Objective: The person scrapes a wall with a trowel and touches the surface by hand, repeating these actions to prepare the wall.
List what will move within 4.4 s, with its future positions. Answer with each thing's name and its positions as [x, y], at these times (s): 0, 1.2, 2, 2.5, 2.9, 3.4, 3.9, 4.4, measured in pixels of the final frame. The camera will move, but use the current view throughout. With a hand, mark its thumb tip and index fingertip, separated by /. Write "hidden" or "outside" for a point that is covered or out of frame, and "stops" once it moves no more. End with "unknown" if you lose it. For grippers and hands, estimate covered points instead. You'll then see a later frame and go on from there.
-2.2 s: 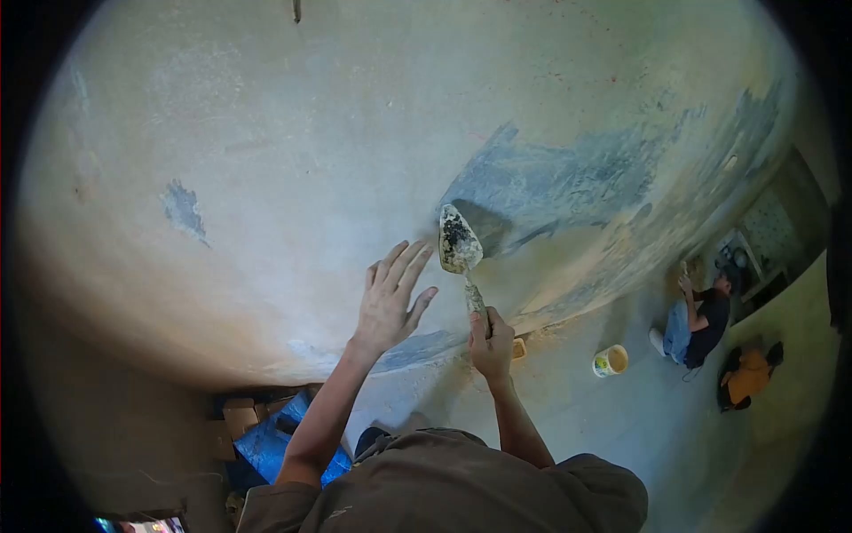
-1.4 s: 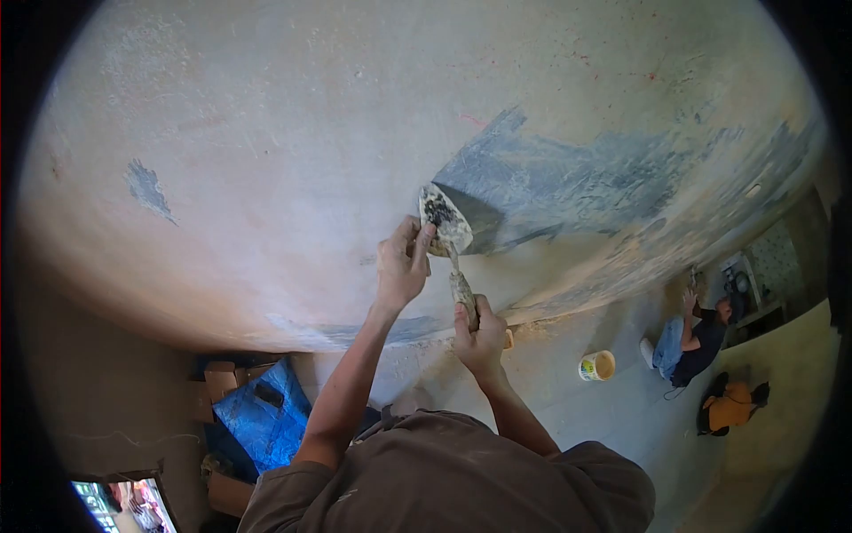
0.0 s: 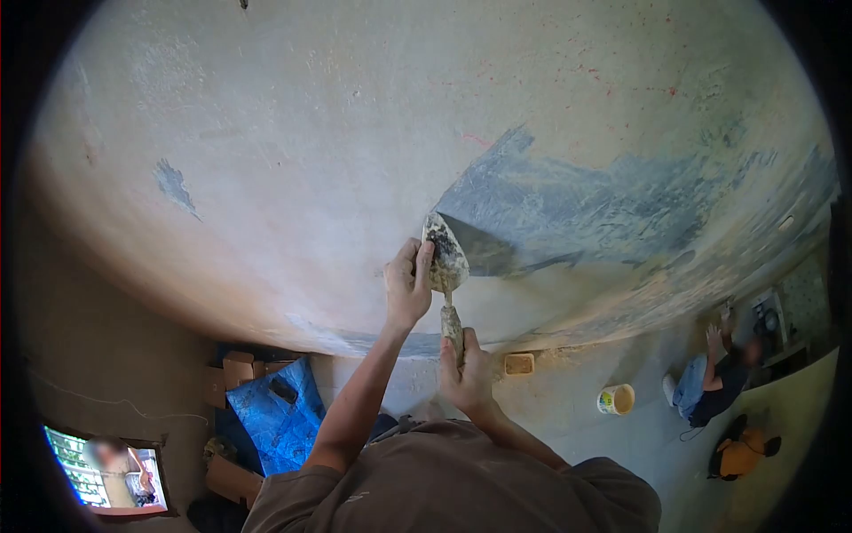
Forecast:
plaster-crusted pointed trowel: [446, 277] [450, 274] [456, 264] [461, 277] [463, 263] [459, 260] [471, 254] [472, 268]
left hand: [426, 241]/[428, 260] [426, 231]/[431, 253] [431, 220]/[435, 243] [435, 229]/[441, 253] [434, 215]/[439, 240] [434, 202]/[441, 221] [444, 201]/[449, 215] [444, 209]/[451, 227]
right hand: [442, 341]/[452, 345] [448, 341]/[454, 348] [454, 333]/[460, 343] [458, 339]/[462, 349] [461, 330]/[465, 344] [457, 327]/[459, 341] [469, 326]/[469, 338] [466, 332]/[471, 341]

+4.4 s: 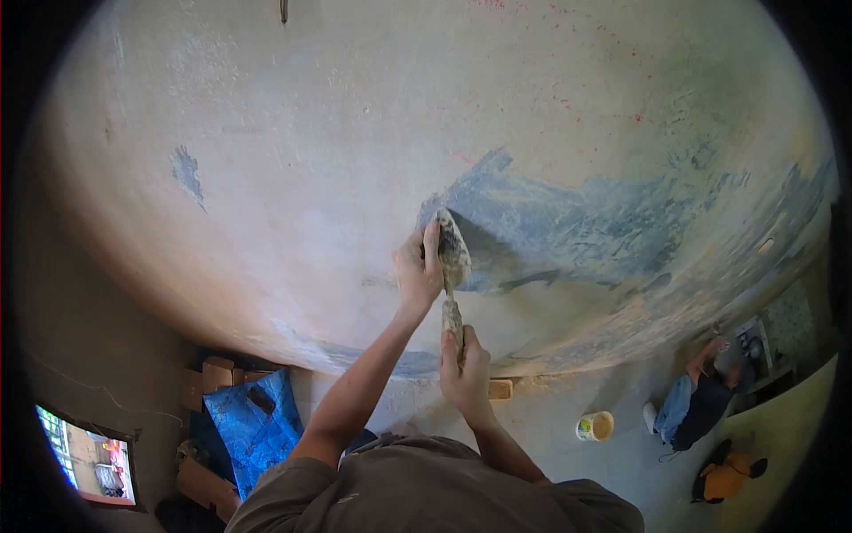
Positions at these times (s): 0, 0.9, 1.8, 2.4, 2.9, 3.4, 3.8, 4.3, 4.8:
plaster-crusted pointed trowel: [453, 273] [450, 275] [462, 265] [463, 238] [463, 234] [458, 246] [452, 262] [457, 261] [469, 254]
left hand: [431, 219]/[436, 238] [428, 224]/[433, 242] [442, 206]/[445, 219] [438, 174]/[444, 190] [437, 172]/[446, 190] [434, 189]/[441, 208] [431, 207]/[439, 223] [437, 202]/[441, 212] [449, 197]/[449, 217]
right hand: [445, 331]/[449, 342] [445, 334]/[448, 347] [454, 326]/[459, 336] [448, 307]/[455, 317] [448, 308]/[455, 318] [444, 314]/[453, 323] [442, 329]/[450, 338] [444, 324]/[453, 329] [453, 328]/[467, 322]

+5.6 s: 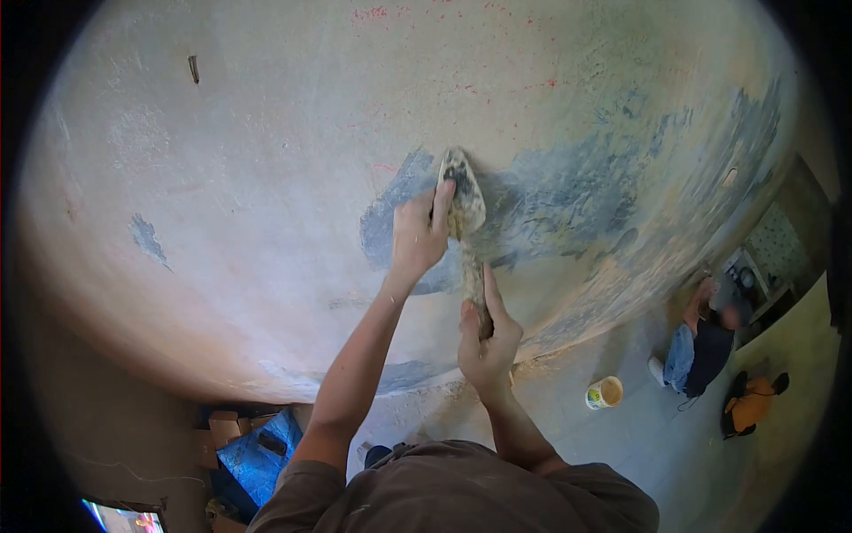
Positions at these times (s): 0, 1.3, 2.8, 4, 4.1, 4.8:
plaster-crusted pointed trowel: [466, 224] [482, 308] [482, 236] [488, 233] [483, 247] [485, 236]
left hand: [449, 182]/[443, 209] [440, 347]/[444, 361] [477, 251]/[500, 228] [501, 232]/[510, 210] [493, 242]/[503, 224] [493, 231]/[501, 221]
right hand: [470, 305]/[485, 267] [507, 366]/[513, 336] [487, 318]/[499, 282] [492, 311]/[504, 275] [486, 320]/[497, 284] [488, 314]/[500, 277]

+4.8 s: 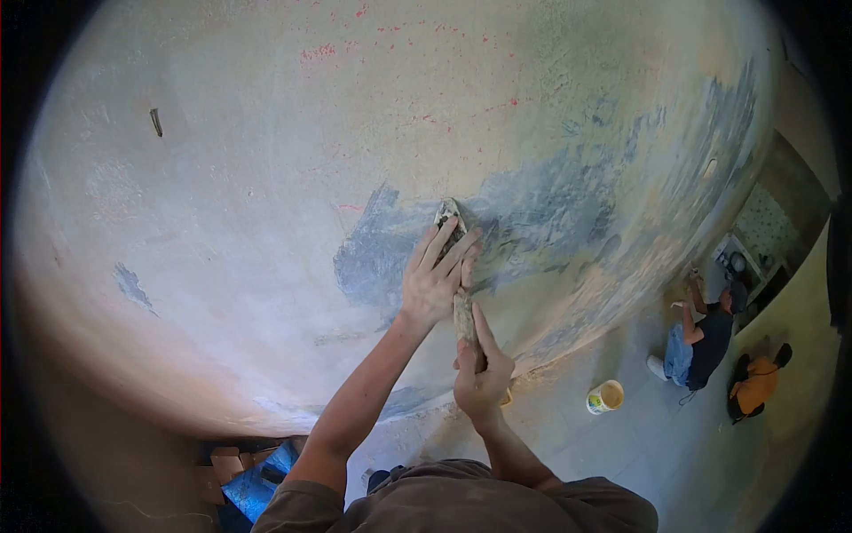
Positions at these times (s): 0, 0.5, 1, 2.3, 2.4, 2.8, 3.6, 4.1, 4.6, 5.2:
plaster-crusted pointed trowel: [458, 266] [465, 247] [458, 295] [452, 255] [455, 258] [407, 305] [290, 361] [220, 365] [115, 321] [81, 307]
left hand: [466, 261]/[474, 249] [476, 238]/[485, 224] [469, 292]/[473, 275] [242, 199]/[198, 161] [238, 206]/[194, 172] [242, 293]/[206, 273] [153, 322]/[129, 308] [112, 302]/[93, 287] [93, 308]/[113, 314] [75, 280]/[89, 287]
right hand: [468, 345]/[477, 306] [477, 327]/[487, 287] [467, 361]/[478, 328] [477, 337]/[483, 308] [480, 337]/[487, 310] [445, 365]/[440, 346] [336, 404]/[333, 388] [250, 419]/[253, 399] [141, 385]/[134, 353] [86, 366]/[80, 333]

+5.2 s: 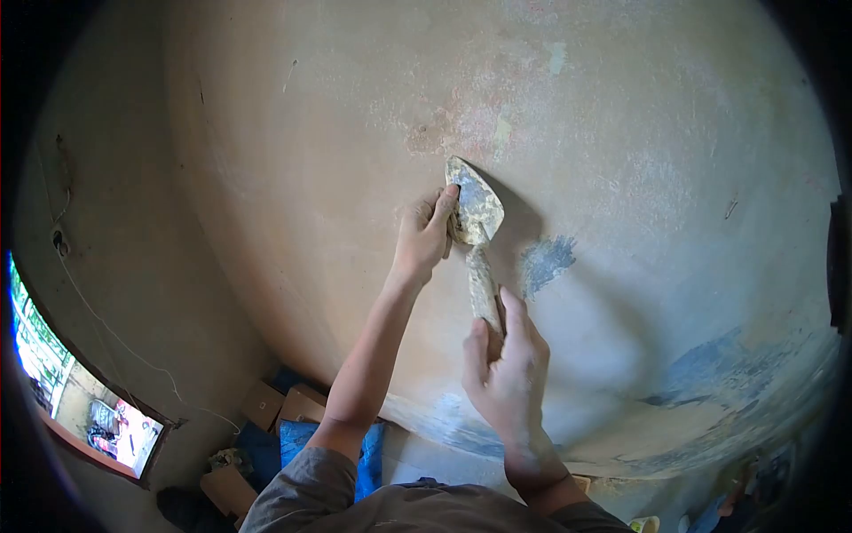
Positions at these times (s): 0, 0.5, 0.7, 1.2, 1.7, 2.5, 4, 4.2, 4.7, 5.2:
plaster-crusted pointed trowel: [477, 233] [469, 226] [464, 240] [416, 233] [439, 223] [417, 234] [518, 187] [493, 213] [544, 190] [473, 227]
left hand: [449, 184]/[463, 209] [444, 172]/[462, 194] [438, 189]/[450, 212] [396, 188]/[400, 211] [415, 172]/[422, 186] [391, 186]/[400, 198] [497, 131]/[483, 153] [470, 159]/[459, 186] [525, 126]/[508, 150] [450, 176]/[441, 196]
right hand: [471, 322]/[504, 278] [474, 315]/[496, 278] [464, 333]/[488, 294] [419, 305]/[437, 291] [454, 291]/[469, 284] [434, 299]/[448, 286] [529, 274]/[540, 276] [498, 298]/[511, 294] [548, 274]/[557, 276] [491, 308]/[499, 298]

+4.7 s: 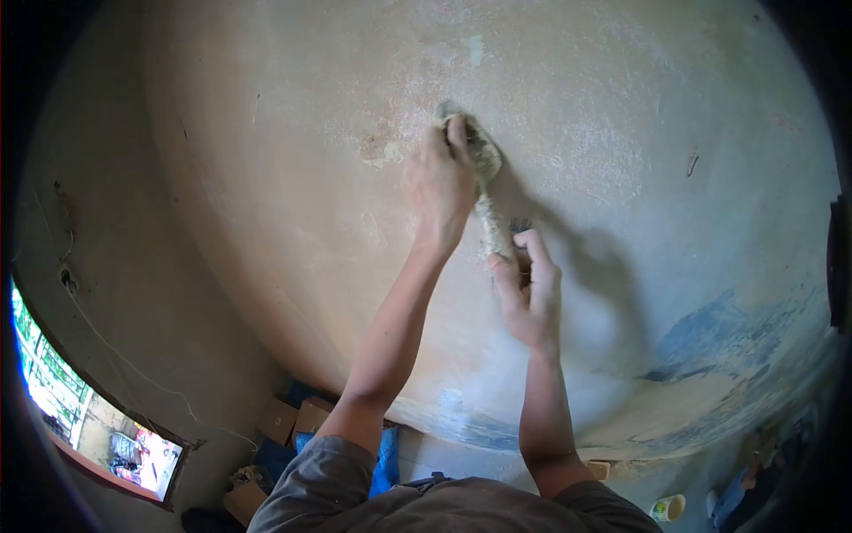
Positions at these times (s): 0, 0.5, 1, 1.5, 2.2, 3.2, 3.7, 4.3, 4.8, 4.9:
plaster-crusted pointed trowel: [482, 177] [426, 222] [484, 197] [512, 162] [492, 156] [473, 180] [462, 159] [474, 152] [451, 137] [459, 154]
left hand: [456, 121]/[450, 146] [401, 179]/[399, 198] [459, 143]/[449, 163] [484, 104]/[472, 125] [459, 99]/[452, 129] [447, 124]/[437, 154] [432, 106]/[427, 132] [449, 91]/[440, 123] [428, 78]/[419, 105] [433, 91]/[421, 117]
right hand: [494, 256]/[506, 257] [447, 294]/[456, 284] [498, 277]/[508, 278] [518, 244]/[526, 245] [506, 234]/[515, 236] [483, 260]/[492, 256] [474, 243]/[483, 239] [485, 231]/[497, 232] [463, 210]/[473, 208] [466, 227]/[474, 225]

